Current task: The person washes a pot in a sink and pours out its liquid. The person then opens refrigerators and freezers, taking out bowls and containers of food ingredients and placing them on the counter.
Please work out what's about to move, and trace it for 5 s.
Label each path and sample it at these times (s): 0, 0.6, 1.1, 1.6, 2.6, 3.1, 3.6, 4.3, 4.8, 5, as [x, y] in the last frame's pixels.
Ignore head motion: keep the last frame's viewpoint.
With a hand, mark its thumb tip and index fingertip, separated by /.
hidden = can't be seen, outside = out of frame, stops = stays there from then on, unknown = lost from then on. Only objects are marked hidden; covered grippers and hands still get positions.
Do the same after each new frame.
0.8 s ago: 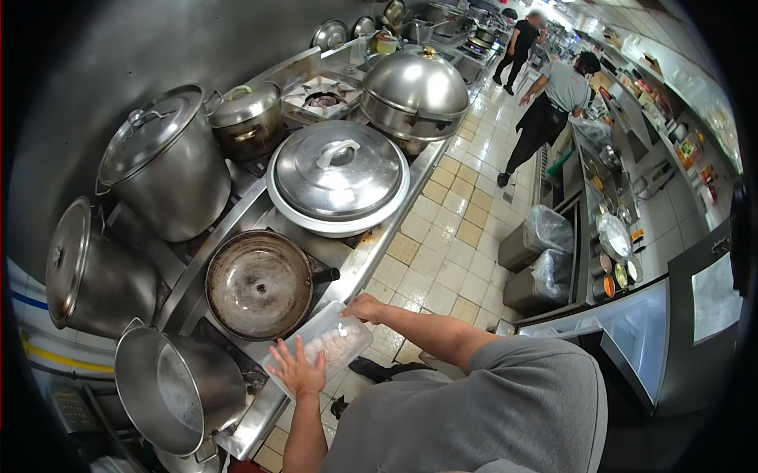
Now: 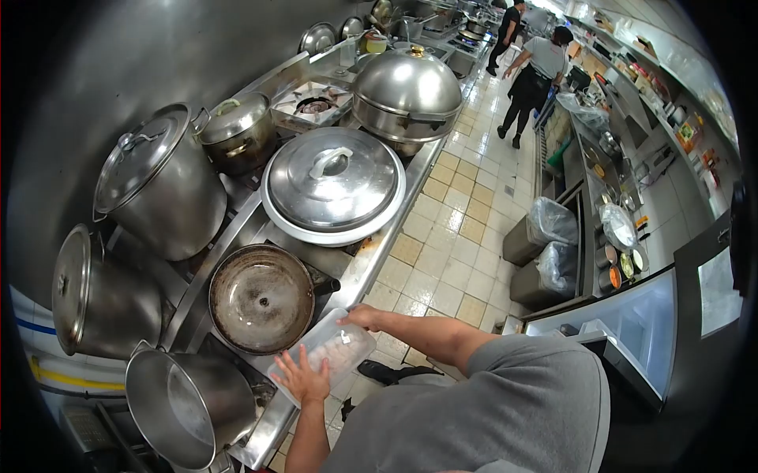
clear plastic container of pale food pieces: [327, 355] [326, 357] [322, 355] [325, 357] [327, 364] [326, 364] [347, 358] [463, 308] [477, 299] [488, 293]
translucent rectangular plastic lid: [322, 352] [321, 354] [316, 352] [320, 353] [322, 359] [322, 359] [344, 353] [468, 292] [498, 221] [492, 208]
right hand: [336, 321]/[341, 319] [339, 322]/[355, 330] [345, 321]/[355, 326] [370, 333]/[362, 330] [370, 338]/[360, 329] [360, 338]/[350, 324] [377, 336]/[375, 322] [491, 309]/[490, 304] [513, 319]/[514, 315] [515, 327]/[514, 323]

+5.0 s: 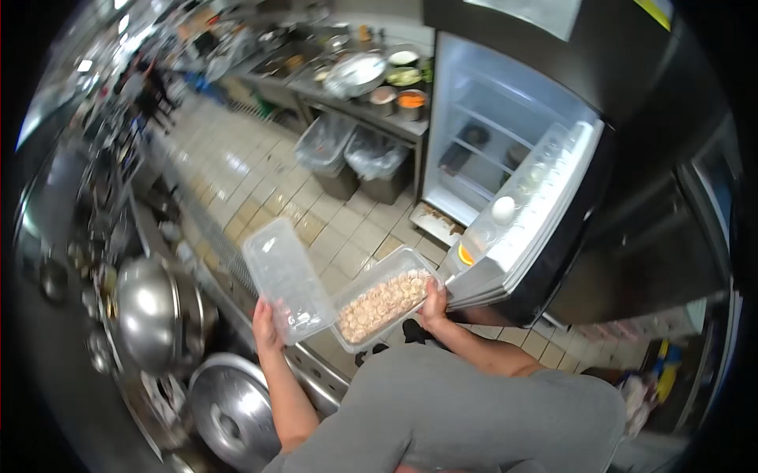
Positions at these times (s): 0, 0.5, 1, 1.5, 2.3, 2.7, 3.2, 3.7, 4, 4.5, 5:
clear plastic container of pale food pieces: [384, 302] [397, 262] [407, 198] [440, 191] [508, 167] [522, 167] [521, 168] [510, 165] [486, 173] [523, 136] [539, 135]
translucent rectangular plastic lid: [288, 280] [358, 250] [400, 200] hidden hidden hidden hidden hidden hidden hidden hidden
left hand: [269, 298]/[269, 288] [335, 260]/[353, 270] [387, 178]/[405, 193] [407, 163]/[415, 172] [487, 165]/[490, 167] [514, 158]/[513, 159] [515, 156]/[512, 157] [488, 163]/[491, 164] [452, 164]/[462, 172] [499, 134]/[505, 138] [531, 122]/[531, 122]
right hand: [431, 279]/[426, 274] [453, 256]/[449, 249] [458, 206]/[455, 203] [491, 201]/[491, 205] [402, 353]/[400, 355] [376, 332]/[373, 332] [384, 359]/[383, 360] [374, 348]/[377, 351] [404, 362]/[403, 363] [436, 355]/[434, 355] [398, 349]/[396, 347]

